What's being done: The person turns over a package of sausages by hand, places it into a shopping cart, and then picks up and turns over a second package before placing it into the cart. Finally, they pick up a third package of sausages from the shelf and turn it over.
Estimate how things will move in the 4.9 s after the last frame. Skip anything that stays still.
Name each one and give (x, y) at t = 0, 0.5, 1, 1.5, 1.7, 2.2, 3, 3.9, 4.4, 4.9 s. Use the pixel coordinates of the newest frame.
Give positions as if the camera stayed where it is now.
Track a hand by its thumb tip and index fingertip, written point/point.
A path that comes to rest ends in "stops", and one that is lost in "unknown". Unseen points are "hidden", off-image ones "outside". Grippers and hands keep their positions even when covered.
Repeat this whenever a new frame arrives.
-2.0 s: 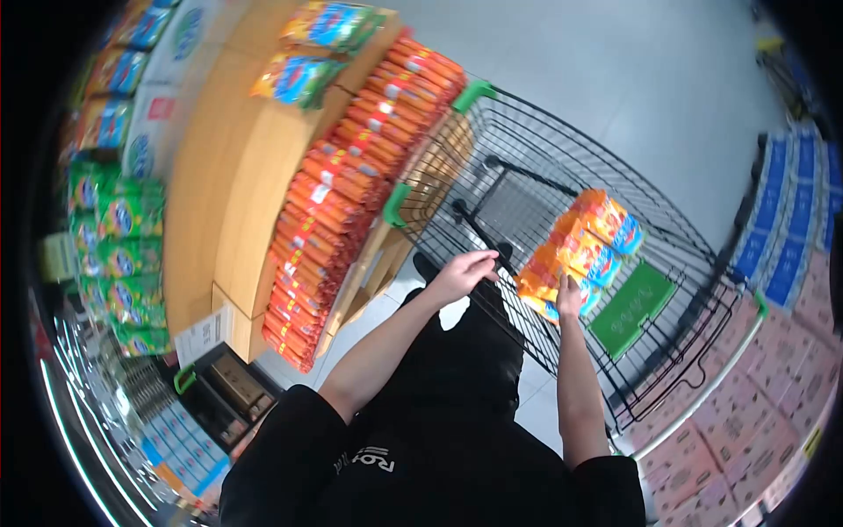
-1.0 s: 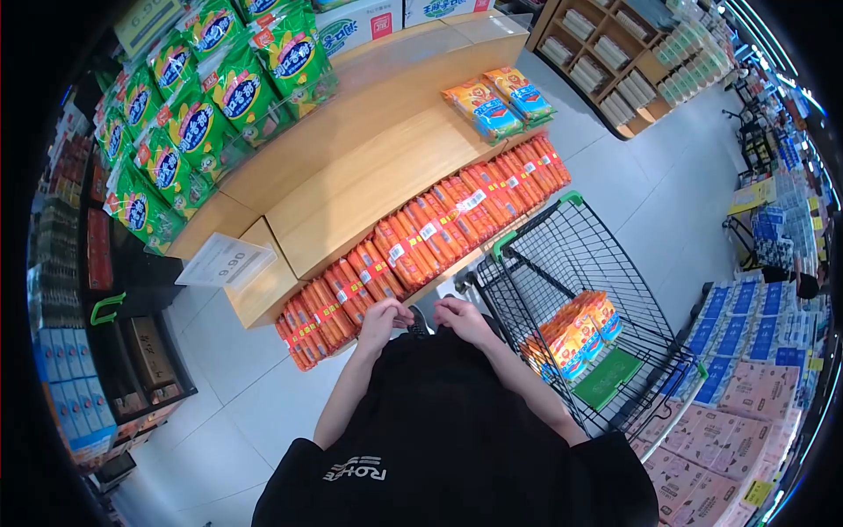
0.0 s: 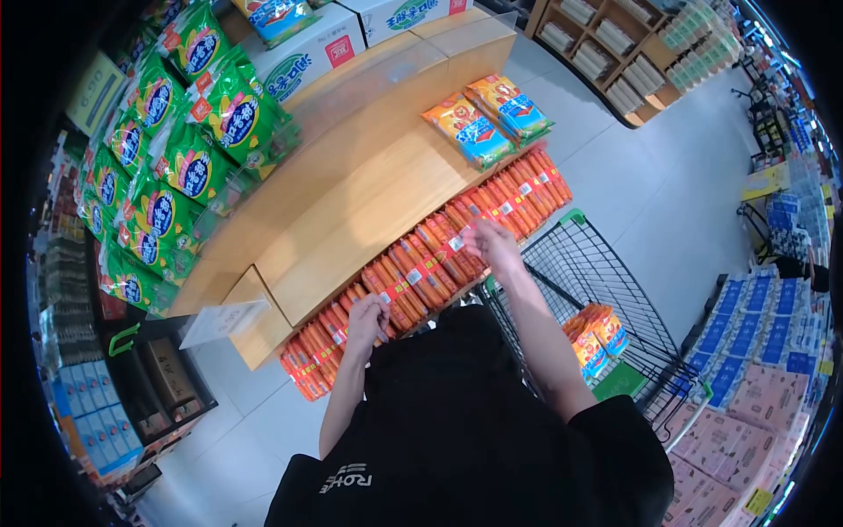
orange and blue sausage package: (468, 129) (468, 129) (466, 130) (467, 146) (466, 150) (419, 172) (378, 259) (343, 334) (339, 347) (340, 350)
left hand: (379, 307)/(386, 310) (393, 234)/(392, 225) (472, 140)/(448, 141) (475, 155)/(464, 151) (470, 161)/(461, 155) (428, 159)/(437, 160) (360, 287)/(358, 262) (331, 380)/(325, 344) (319, 388)/(320, 356) (320, 390)/(318, 359)
right hand: (481, 222)/(472, 222) (496, 153)/(497, 158) (492, 146)/(503, 150) (492, 157)/(487, 162) (489, 161)/(485, 159) (456, 219)/(449, 180) (404, 314)/(404, 261) (369, 398)/(363, 352) (363, 406)/(358, 372) (362, 410)/(357, 377)

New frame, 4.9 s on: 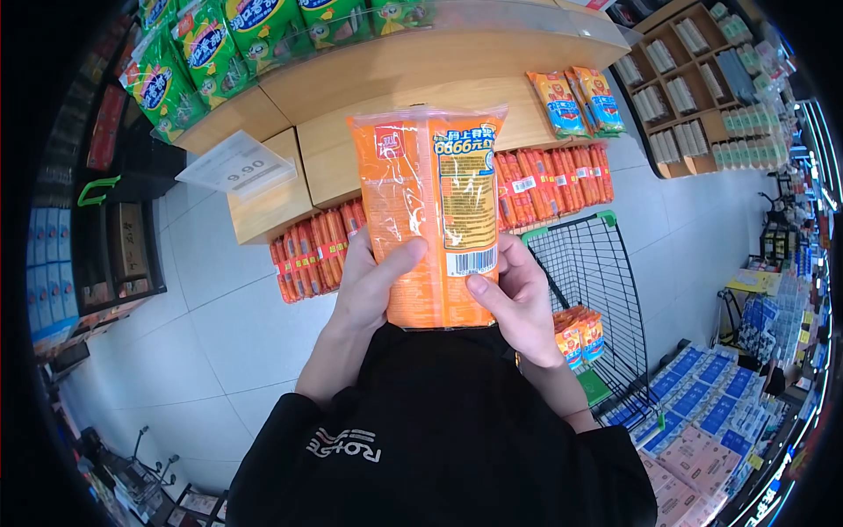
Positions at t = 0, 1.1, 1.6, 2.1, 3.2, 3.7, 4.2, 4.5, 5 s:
orange and blue sausage package: (432, 217) (454, 234) (448, 246) (437, 252) (424, 252) (449, 252) (460, 248) (450, 239) (435, 233)
left hand: (417, 244)/(416, 212) (443, 260)/(438, 223) (430, 265)/(432, 231) (402, 262)/(421, 235) (389, 261)/(407, 233) (414, 258)/(429, 231) (426, 250)/(442, 228) (420, 243)/(433, 224) (402, 232)/(420, 216)
right hand: (468, 283)/(473, 243) (481, 302)/(490, 262) (475, 310)/(485, 270) (465, 317)/(475, 279) (458, 315)/(464, 270) (480, 314)/(486, 274) (487, 307)/(493, 266) (480, 299)/(483, 255) (456, 319)/(471, 237)

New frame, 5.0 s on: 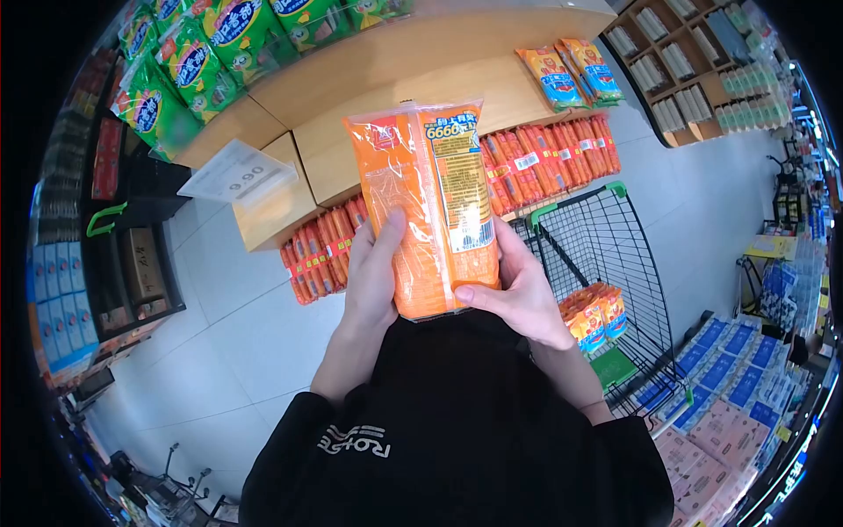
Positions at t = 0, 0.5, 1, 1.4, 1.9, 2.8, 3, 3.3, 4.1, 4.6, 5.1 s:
orange and blue sausage package: (428, 209) (424, 209) (426, 206) (419, 204) (418, 205) (418, 227) (421, 225) (423, 224) (420, 232) (431, 231) (445, 219)
left hand: (395, 211)/(414, 196) (381, 206)/(411, 192) (386, 202)/(415, 191) (377, 201)/(408, 186) (396, 211)/(407, 192) (377, 207)/(385, 183) (369, 200)/(390, 180) (364, 199)/(390, 176) (365, 197)/(380, 180) (368, 192)/(388, 176) (366, 188)/(395, 167)
right hand: (457, 295)/(467, 210) (455, 290)/(467, 208) (458, 283)/(469, 205) (474, 284)/(475, 213) (476, 283)/(464, 236) (489, 296)/(464, 243) (493, 292)/(463, 245) (493, 285)/(458, 245) (491, 293)/(467, 247) (497, 297)/(475, 251) (507, 287)/(491, 246)

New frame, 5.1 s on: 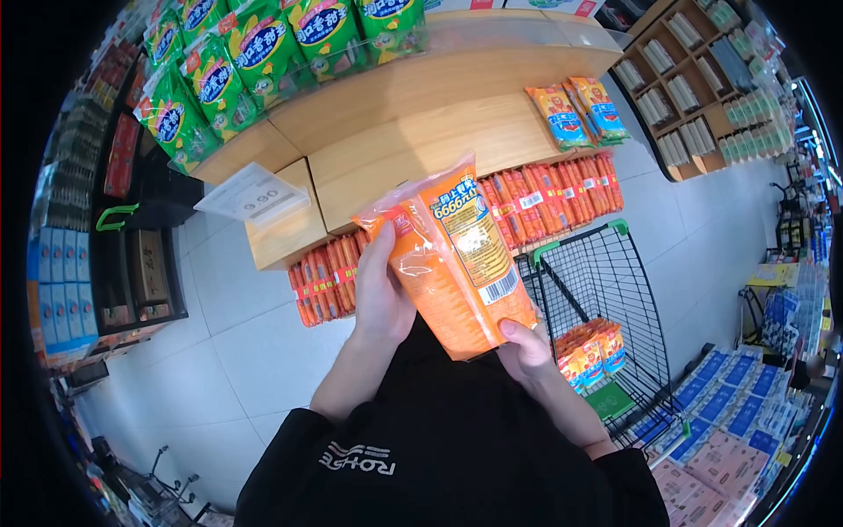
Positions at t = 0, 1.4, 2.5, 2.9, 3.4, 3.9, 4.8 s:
orange and blue sausage package: (449, 260) (432, 255) (449, 267) (493, 284) (547, 326) (591, 363) (551, 392)
left hand: (378, 227)/(405, 208) (388, 258)/(413, 220) (366, 236)/(397, 218) (428, 255)/(447, 232) (518, 268)/(526, 272) (595, 345)/(593, 315) (549, 384)/(544, 382)
right hand: (504, 325)/(491, 286) (466, 371)/(528, 284) (513, 299)/(502, 279) (543, 298)/(530, 287) (579, 345)/(566, 337) (608, 381)/(600, 376) (561, 404)/(556, 405)

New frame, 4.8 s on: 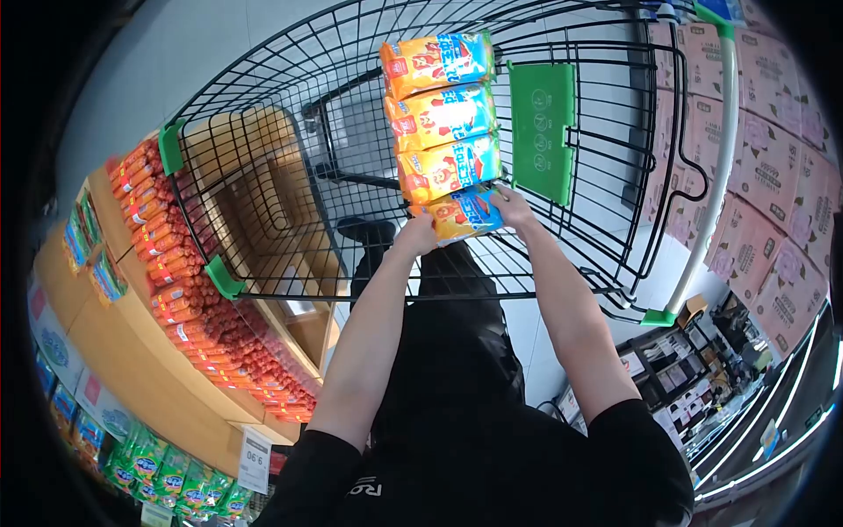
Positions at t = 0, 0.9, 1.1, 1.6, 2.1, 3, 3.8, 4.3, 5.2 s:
orange and blue sausage package: (458, 215) (457, 205) (458, 205) (452, 208) (441, 217) hidden hidden hidden hidden
orange and blue sausage package: (108, 278) (108, 278) (108, 278) (108, 278) (108, 278) (108, 278) (108, 278) (107, 279) (135, 319)
left hand: (433, 231)/(431, 230) (449, 225)/(428, 202) (448, 222)/(428, 200) (437, 215)/(417, 212) (342, 249)/(333, 232) (259, 427)/(257, 411) (232, 425)/(232, 411) (200, 410)/(200, 395) (135, 344)/(137, 337)
right hand: (490, 199)/(498, 190) (487, 196)/(488, 184) (488, 197)/(488, 185) (480, 202)/(482, 192) (455, 219)/(456, 209) (258, 422)/(256, 412) (138, 355)/(140, 344) (106, 290)/(115, 278) (131, 318)/(136, 301)

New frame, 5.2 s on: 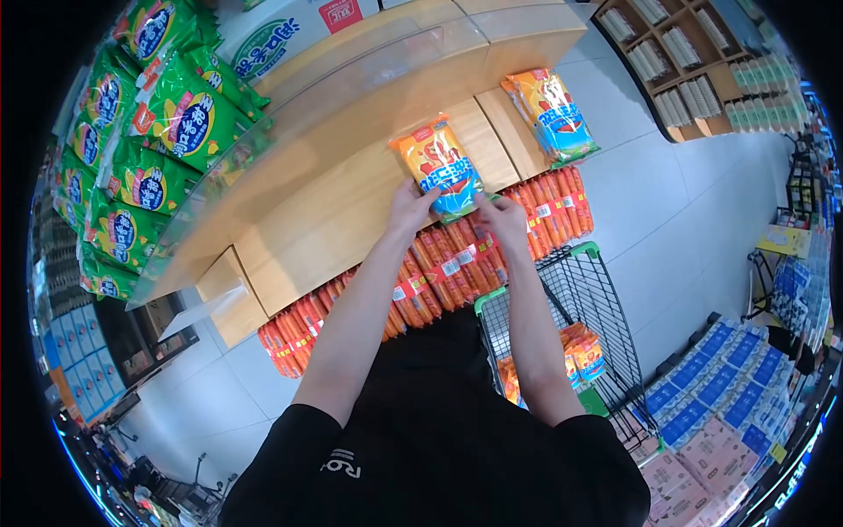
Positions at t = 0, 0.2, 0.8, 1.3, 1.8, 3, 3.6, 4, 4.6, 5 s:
orange and blue sausage package: (439, 167) (438, 166) (417, 196) (372, 261) (324, 351) (315, 424) (363, 424) (373, 410) (379, 443) (368, 445)
left hand: (440, 187)/(434, 180) (437, 190)/(432, 185) (405, 191)/(411, 201) (361, 280)/(358, 261) (284, 372)/(296, 341) (278, 430)/(295, 402) (317, 431)/(333, 403) (348, 442)/(311, 398) (345, 456)/(321, 410) (334, 456)/(314, 411)
right hand: (480, 200)/(486, 203) (477, 182)/(494, 170) (428, 201)/(431, 202) (383, 286)/(380, 267) (339, 408)/(323, 367) (317, 471)/(314, 433) (367, 479)/(363, 448) (381, 471)/(377, 437) (384, 471)/(364, 450) (375, 463)/(362, 456)

